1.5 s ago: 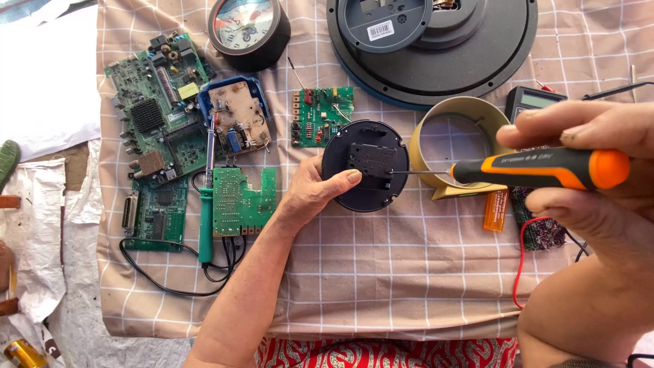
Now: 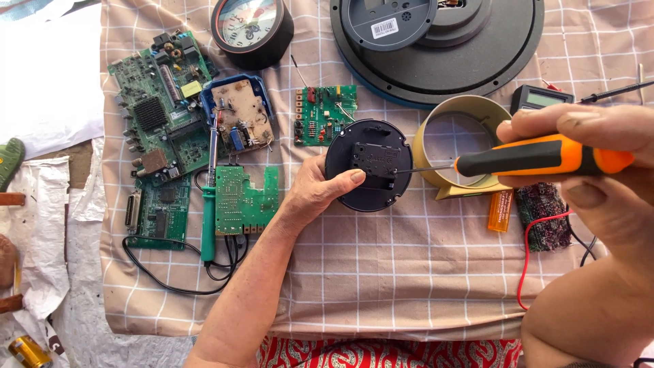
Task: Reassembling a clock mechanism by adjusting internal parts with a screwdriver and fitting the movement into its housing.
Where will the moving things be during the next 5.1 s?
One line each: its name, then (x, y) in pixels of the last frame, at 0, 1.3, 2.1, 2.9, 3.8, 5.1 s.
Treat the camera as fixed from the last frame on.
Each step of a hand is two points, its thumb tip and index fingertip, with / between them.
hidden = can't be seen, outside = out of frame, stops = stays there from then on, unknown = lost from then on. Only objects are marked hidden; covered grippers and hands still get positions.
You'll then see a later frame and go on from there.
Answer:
orange and black screwdriver: (514, 159) (517, 155) (506, 151) (498, 168) (510, 160) (492, 148)
right hand: (578, 180)/(572, 129) (565, 171)/(576, 118) (541, 161)/(557, 119) (517, 195)/(558, 136) (519, 173)/(562, 116) (562, 156)/(545, 86)

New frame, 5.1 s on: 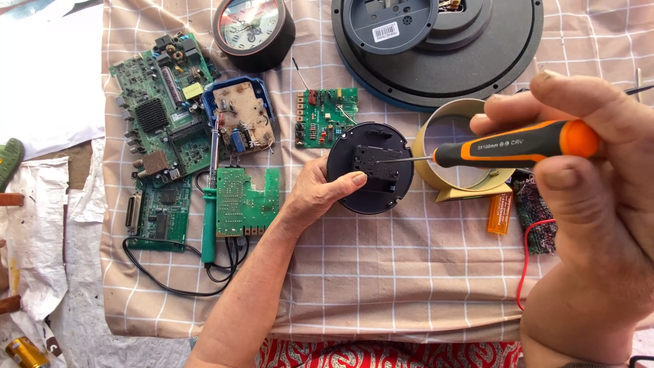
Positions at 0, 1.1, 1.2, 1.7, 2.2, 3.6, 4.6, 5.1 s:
orange and black screwdriver: (490, 149) (486, 154) (494, 149) (498, 145) (489, 148) (495, 143) (491, 151) (512, 143)
right hand: (559, 156)/(543, 88) (516, 184)/(552, 119) (527, 157)/(559, 109) (533, 154)/(563, 105) (520, 162)/(556, 110) (523, 147)/(554, 106) (523, 173)/(555, 120) (539, 149)/(513, 117)

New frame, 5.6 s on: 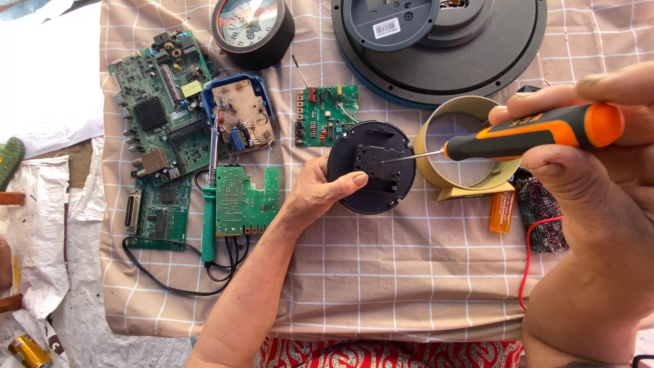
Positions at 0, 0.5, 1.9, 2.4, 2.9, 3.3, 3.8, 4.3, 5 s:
orange and black screwdriver: (505, 140) (500, 143) (505, 136) (501, 137) (501, 137) (498, 139) (496, 153) (520, 136) (506, 140)
right hand: (516, 145)/(515, 116) (564, 160)/(571, 81) (547, 146)/(571, 83) (538, 142)/(568, 87) (535, 144)/(569, 88) (533, 149)/(565, 94) (518, 171)/(553, 129) (575, 149)/(601, 71) (550, 145)/(574, 86)

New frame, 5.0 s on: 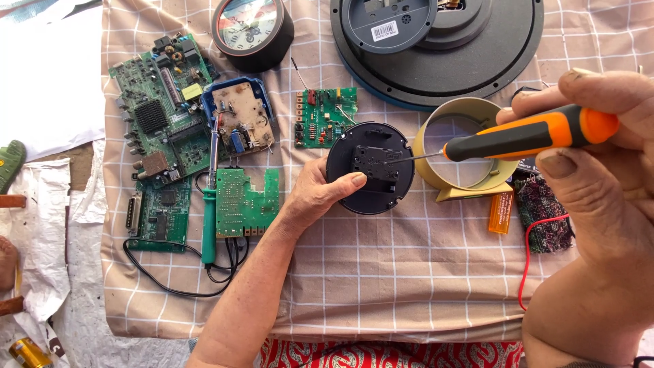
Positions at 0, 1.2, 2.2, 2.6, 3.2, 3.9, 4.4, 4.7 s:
orange and black screwdriver: (503, 141) (496, 152) (516, 135) (509, 136) (530, 139) (521, 136) (530, 132) (513, 136)
right hand: (546, 146)/(569, 88) (512, 175)/(558, 128) (567, 142)/(587, 75) (551, 141)/(571, 86) (580, 151)/(597, 82) (544, 127)/(574, 88) (581, 134)/(609, 67) (549, 122)/(580, 90)

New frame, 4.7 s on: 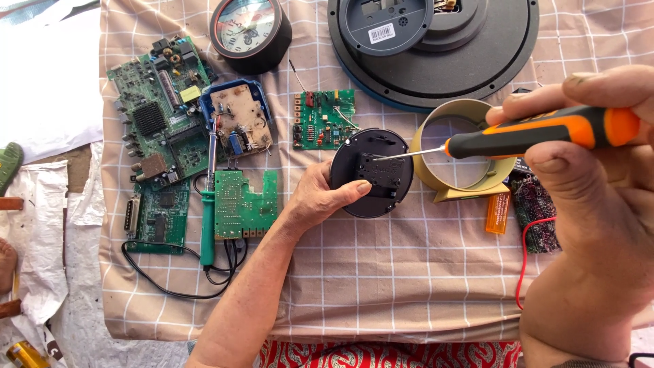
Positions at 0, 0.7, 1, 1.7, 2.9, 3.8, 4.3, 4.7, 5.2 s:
round black clock movement plate: (372, 173) (372, 173) (372, 173) (373, 173) (372, 172) (371, 171) (370, 170) (360, 158) (362, 158)
orange and black screwdriver: (508, 138) (482, 143) (472, 146) (470, 146) (473, 140) (473, 153) (474, 147) (483, 149) (494, 151)
left hand: (367, 187)/(372, 177) (368, 188)/(373, 175) (368, 188)/(372, 178) (368, 188)/(372, 177) (368, 186)/(373, 175) (366, 185)/(371, 174) (366, 183)/(371, 170) (351, 167)/(358, 158) (353, 167)/(359, 158)
right hand: (543, 124)/(574, 92) (509, 151)/(533, 109) (509, 165)/(519, 98) (527, 157)/(508, 100) (540, 149)/(529, 101) (505, 178)/(555, 122) (510, 164)/(534, 111) unknown

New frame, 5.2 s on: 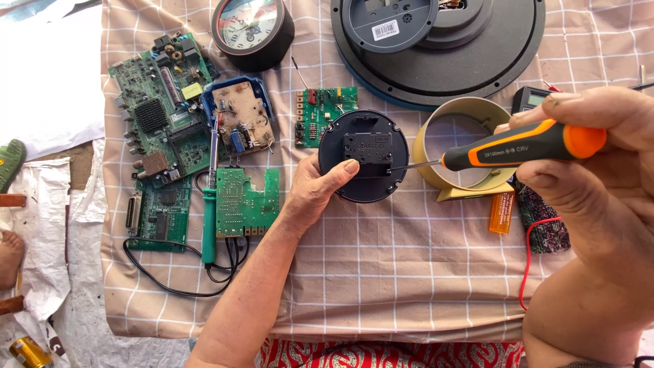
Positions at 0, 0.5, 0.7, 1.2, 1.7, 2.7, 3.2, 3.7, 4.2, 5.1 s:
round black clock movement plate: (364, 156) (364, 156) (364, 156) (366, 156) (366, 158) (354, 151) (357, 153) (358, 154) (358, 154) (352, 150)
orange and black screwdriver: (499, 150) (471, 158) (467, 160) (466, 157) (485, 160) (545, 127) (525, 128) (520, 130) (514, 155) (526, 133)
left hand: (354, 166)/(360, 157) (356, 166)/(360, 157) (357, 167)/(361, 159) (358, 167)/(362, 163) (360, 169)/(365, 163) (335, 159)/(350, 146) (337, 161)/(351, 147) (342, 163)/(350, 154) (341, 164)/(352, 153) (330, 156)/(344, 139)
right hand: (533, 162)/(557, 111) (489, 186)/(523, 124) (494, 187)/(509, 129) (503, 178)/(499, 123) (507, 182)/(551, 124) (634, 128)/(627, 110) (579, 126)/(606, 72) (562, 125)/(607, 52) (536, 175)/(588, 121) (594, 131)/(600, 92)

